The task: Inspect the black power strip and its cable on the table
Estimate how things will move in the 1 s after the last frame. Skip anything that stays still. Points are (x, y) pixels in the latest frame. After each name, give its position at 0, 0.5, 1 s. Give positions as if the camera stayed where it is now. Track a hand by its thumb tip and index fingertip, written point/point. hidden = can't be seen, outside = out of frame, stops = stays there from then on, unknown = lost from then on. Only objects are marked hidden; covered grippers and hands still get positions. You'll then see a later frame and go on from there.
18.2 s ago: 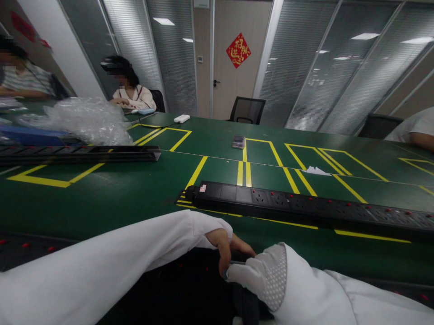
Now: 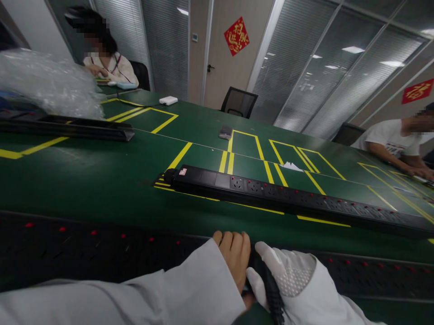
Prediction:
left hand: (247, 280)/(244, 233) (239, 251)/(247, 237) (238, 249)/(245, 238)
right hand: (254, 264)/(257, 245) (255, 258)/(255, 247) (254, 251)/(258, 250)

